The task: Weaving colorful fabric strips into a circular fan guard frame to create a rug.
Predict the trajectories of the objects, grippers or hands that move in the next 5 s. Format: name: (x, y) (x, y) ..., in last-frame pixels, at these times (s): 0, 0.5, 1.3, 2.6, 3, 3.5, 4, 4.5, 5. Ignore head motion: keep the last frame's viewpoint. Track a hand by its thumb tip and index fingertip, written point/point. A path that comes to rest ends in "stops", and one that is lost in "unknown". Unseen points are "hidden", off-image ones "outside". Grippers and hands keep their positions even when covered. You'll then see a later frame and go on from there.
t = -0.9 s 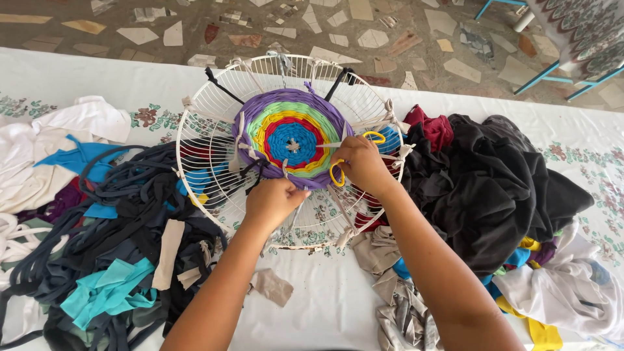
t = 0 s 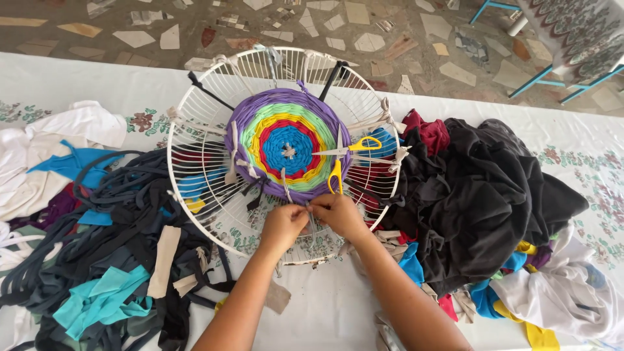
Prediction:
thin gray fabric strip: (311, 214) (311, 209) (310, 212) (315, 206) (316, 211) (309, 215) (313, 208) (310, 195) (315, 197)
left hand: (307, 214)/(308, 213) (320, 220)/(310, 218) (303, 207)/(309, 207) (313, 221)/(313, 191) (303, 216)/(304, 208) (305, 205)/(306, 210) (318, 214)/(319, 219) (311, 205)/(314, 205) (316, 207)/(317, 200)
right hand: (312, 208)/(311, 206) (316, 208)/(314, 208) (314, 212)/(318, 208) (317, 212)/(313, 192) (327, 211)/(315, 201) (326, 220)/(313, 220) (321, 208)/(315, 201) (317, 195)/(310, 185) (323, 203)/(316, 186)

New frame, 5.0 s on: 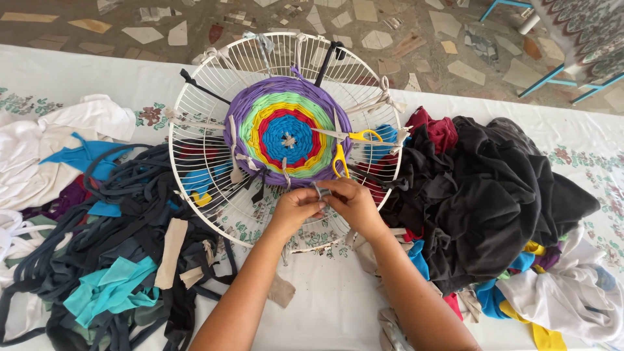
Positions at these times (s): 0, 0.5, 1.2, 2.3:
yellow-handled scissors: (344, 137) (344, 137) (339, 132) (357, 185)
left hand: (321, 204)/(323, 197) (327, 208)/(325, 207) (323, 201)/(324, 199) (334, 209)/(333, 198)
right hand: (328, 201)/(322, 183) (340, 175)/(343, 168) (352, 156)/(356, 151) (351, 207)/(351, 182)

